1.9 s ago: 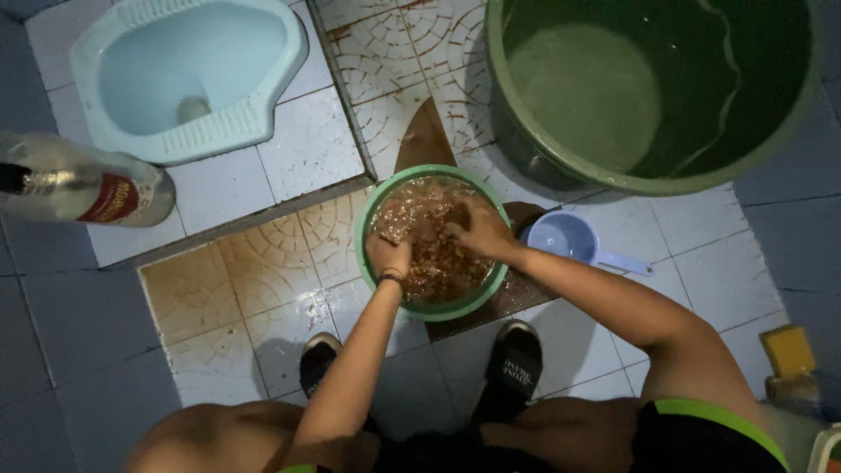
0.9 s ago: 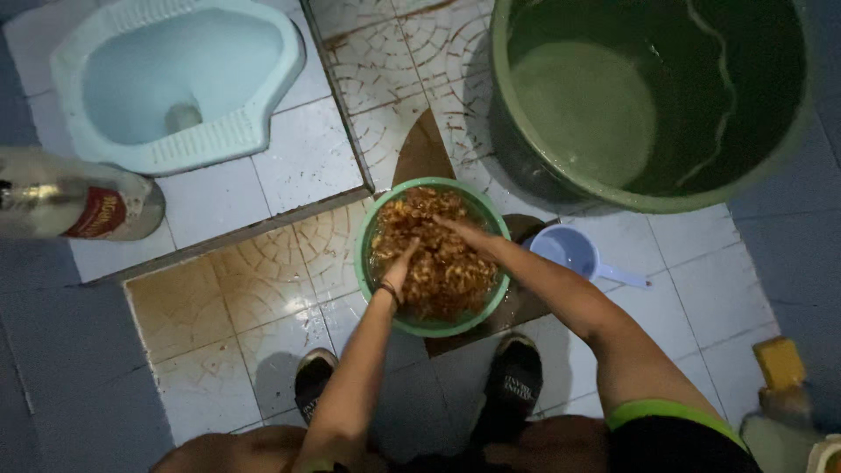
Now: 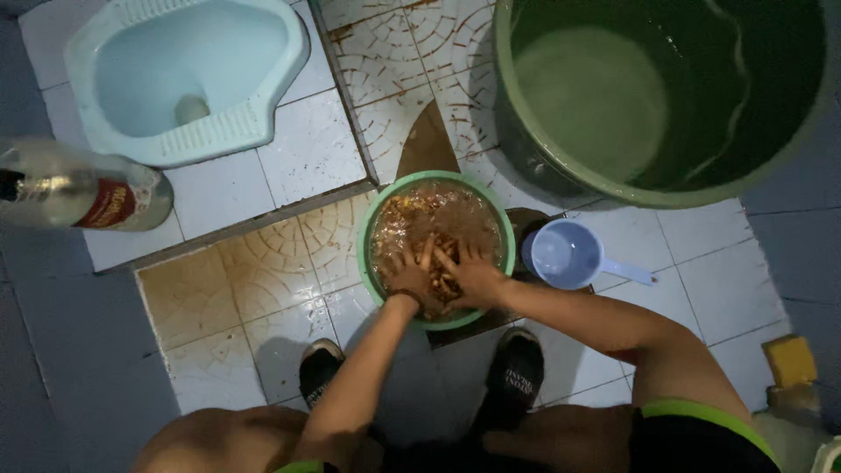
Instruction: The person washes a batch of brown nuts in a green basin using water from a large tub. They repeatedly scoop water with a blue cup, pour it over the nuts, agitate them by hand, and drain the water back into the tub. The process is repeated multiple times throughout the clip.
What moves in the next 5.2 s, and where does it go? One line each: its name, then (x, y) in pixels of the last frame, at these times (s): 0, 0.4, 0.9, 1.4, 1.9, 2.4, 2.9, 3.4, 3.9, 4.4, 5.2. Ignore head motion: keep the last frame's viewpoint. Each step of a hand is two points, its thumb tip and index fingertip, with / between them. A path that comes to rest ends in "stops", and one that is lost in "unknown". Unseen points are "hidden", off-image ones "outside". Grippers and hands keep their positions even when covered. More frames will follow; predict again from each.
batch of brown nuts: (438, 256) (429, 250) (432, 242) (438, 248) (440, 259) (438, 261) (437, 266) (434, 253) (432, 259) (431, 254) (426, 242)
left hand: (446, 309)/(430, 233) (442, 281)/(421, 227) (446, 275)/(428, 230) (405, 193)/(393, 211) (413, 208)/(412, 214) (431, 296)/(433, 247) (434, 311)/(434, 250) (429, 233)/(428, 219) (426, 271)/(395, 271) (412, 255)/(428, 262) (419, 263)/(394, 269)
right hand: (444, 311)/(429, 246) (452, 270)/(426, 229) (459, 284)/(443, 267) (433, 192)/(442, 199) (432, 204)/(437, 208) (452, 280)/(439, 238) (439, 288)/(433, 225) (440, 246)/(428, 209) (457, 248)/(471, 226) (449, 220)/(455, 222) (456, 244)/(465, 219)

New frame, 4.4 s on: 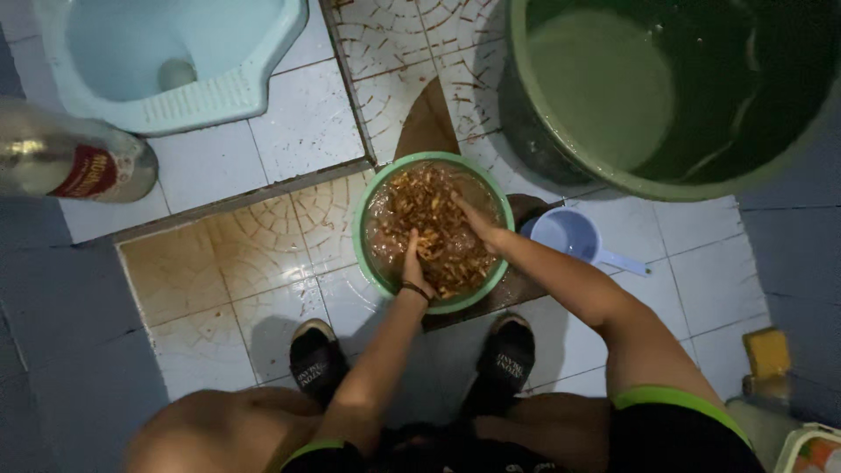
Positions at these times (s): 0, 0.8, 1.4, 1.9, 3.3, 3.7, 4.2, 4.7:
batch of brown nuts: (432, 231) (430, 219) (436, 224) (432, 216) (432, 207) (438, 216) (438, 225) (442, 243)
left hand: (414, 231)/(429, 240) (422, 239)/(395, 245) (441, 228)/(443, 239) (457, 221)/(425, 220) (459, 234)/(425, 228) (439, 224)/(412, 189) (422, 228)/(408, 232) (423, 177)/(398, 189)
right hand: (454, 197)/(459, 201) (461, 222)/(471, 197) (472, 206)/(477, 214) (472, 201)/(474, 200) (458, 207)/(464, 192) (436, 213)/(454, 176) (452, 245)/(448, 223) (439, 182)/(444, 183)

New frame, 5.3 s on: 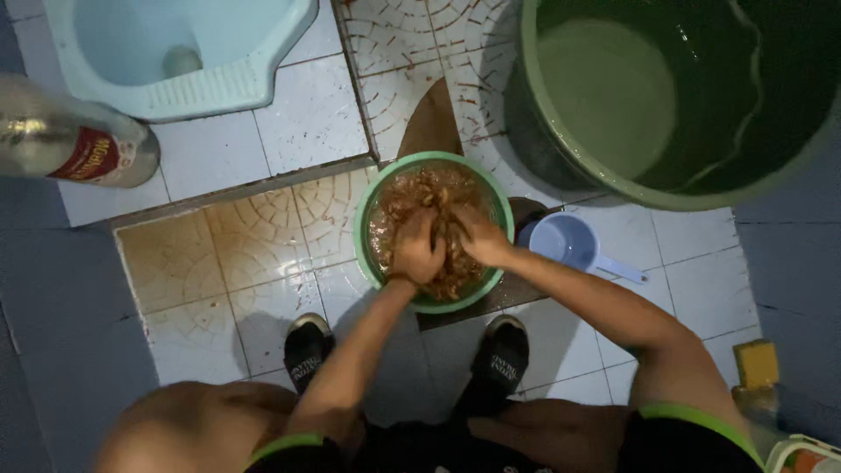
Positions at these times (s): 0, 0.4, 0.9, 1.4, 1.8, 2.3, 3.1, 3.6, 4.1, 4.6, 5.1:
batch of brown nuts: (436, 235) (440, 253) (438, 248) (438, 242) (440, 253) (433, 233) (437, 245) (429, 231) (433, 233) (426, 222) (428, 225)
left hand: (440, 233)/(433, 209) (413, 232)/(378, 234) (416, 206)/(417, 218) (442, 238)/(407, 208) (433, 244)/(421, 241) (419, 230)/(405, 236) (435, 244)/(426, 253) (427, 236)/(409, 248) (451, 256)/(434, 264) (452, 256)/(421, 256) (412, 218)/(367, 214)
right hand: (453, 230)/(445, 208) (462, 223)/(482, 209) (441, 202)/(445, 202) (452, 249)/(446, 213) (449, 232)/(464, 222) (445, 210)/(462, 197) (447, 227)/(452, 229) (462, 220)/(475, 215) (452, 250)/(455, 244) (447, 245)/(463, 224) (437, 199)/(459, 185)

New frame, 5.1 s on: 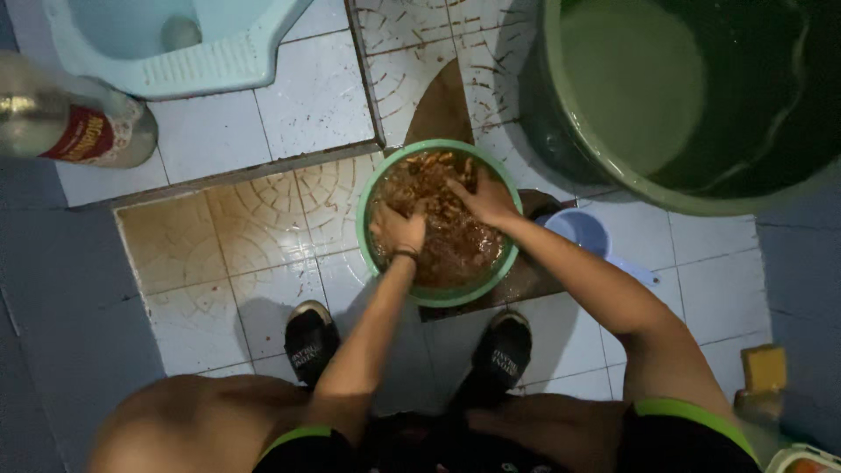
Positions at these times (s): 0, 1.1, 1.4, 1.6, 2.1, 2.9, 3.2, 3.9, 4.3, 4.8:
small green plastic basin: (440, 223) (440, 223) (434, 228) (430, 225) (419, 249) (413, 249) (415, 246) (416, 246) (419, 244) (425, 238)
batch of brown nuts: (439, 213) (441, 237) (428, 245) (425, 240) (410, 263) (400, 262) (397, 260) (396, 260) (397, 256) (395, 251)
left hand: (424, 205)/(378, 200) (426, 246)/(411, 220) (385, 274)/(378, 275) (382, 279)/(389, 282) (357, 292)/(367, 299) (345, 281)/(350, 294) (344, 276)/(351, 285) (338, 270)/(344, 283) (337, 260)/(340, 277) (338, 245)/(343, 261)
right hand: (449, 186)/(473, 172) (441, 217)/(437, 181) (419, 224)/(419, 196) (419, 229)/(415, 196) (426, 235)/(411, 191) (419, 240)/(404, 194) (420, 238)/(405, 192) (414, 235)/(401, 192) (414, 232)/(402, 191) (412, 228)/(402, 185)

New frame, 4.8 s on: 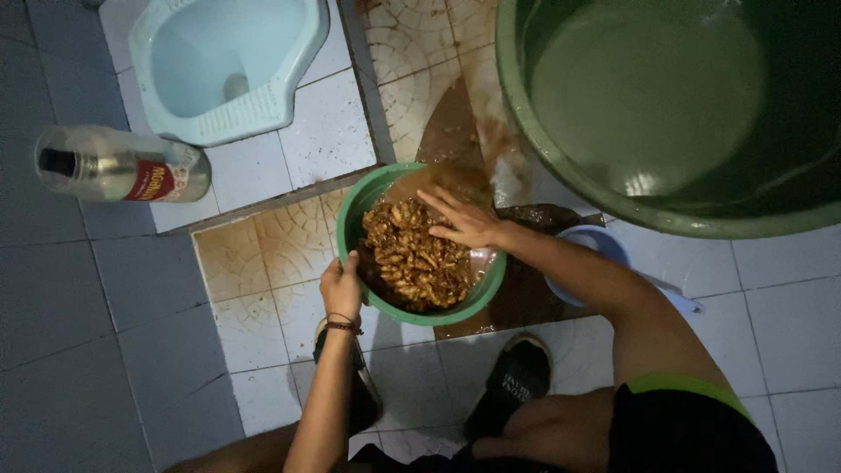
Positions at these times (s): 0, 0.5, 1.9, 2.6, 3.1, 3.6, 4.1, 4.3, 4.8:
small green plastic basin: (420, 244) (422, 239) (421, 220) (431, 218) (437, 211) stops
batch of brown nuts: (415, 256) (416, 248) (419, 226) (428, 222) (435, 220) (440, 221) (444, 221) (446, 222) (435, 225)
left hand: (353, 252)/(360, 266) (350, 237)/(355, 252) (362, 182)/(355, 206) (388, 173)/(380, 163) (412, 158)/(403, 150) (423, 150)/(414, 145) (431, 148)/(420, 144) (434, 146)/(423, 144) (440, 143)/(430, 140)
right hand: (431, 234)/(422, 194) (430, 227)/(423, 187) (432, 209)/(430, 180) (431, 208)/(442, 180) (440, 202)/(447, 182) (443, 197)/(447, 183) (437, 190)/(443, 175) (438, 187)/(439, 173) (439, 186)/(433, 173)

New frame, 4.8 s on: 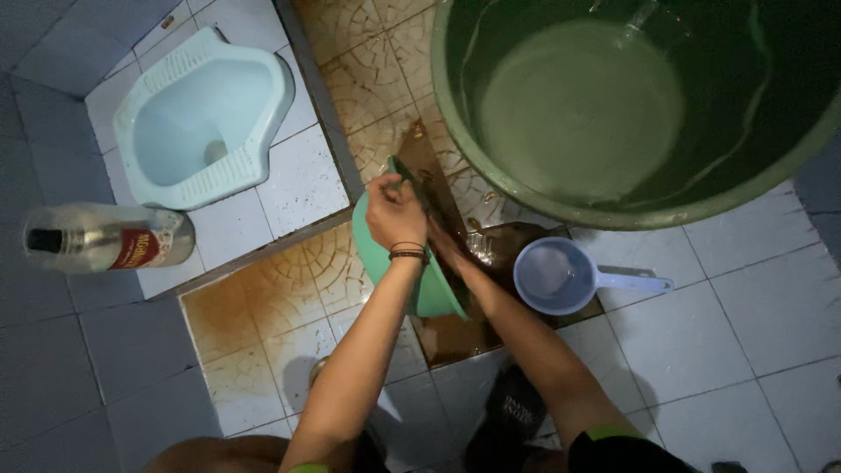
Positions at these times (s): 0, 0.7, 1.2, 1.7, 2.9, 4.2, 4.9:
small green plastic basin: (407, 246) (397, 262) (371, 289) (365, 294) stops
batch of brown nuts: (419, 258) (399, 266) (375, 285) stops
left hand: (407, 182)/(396, 181) (339, 242)/(330, 240) (301, 307)/(298, 308) (172, 353)/(160, 334) (257, 363)/(255, 327) (276, 365)/(275, 336) (267, 391)/(266, 340)
right hand: (418, 220)/(412, 209) (400, 246)/(401, 217) (423, 187)/(432, 178) (480, 211)/(481, 203) (430, 133)/(421, 115) (447, 175)/(445, 167) (509, 191)/(516, 188)

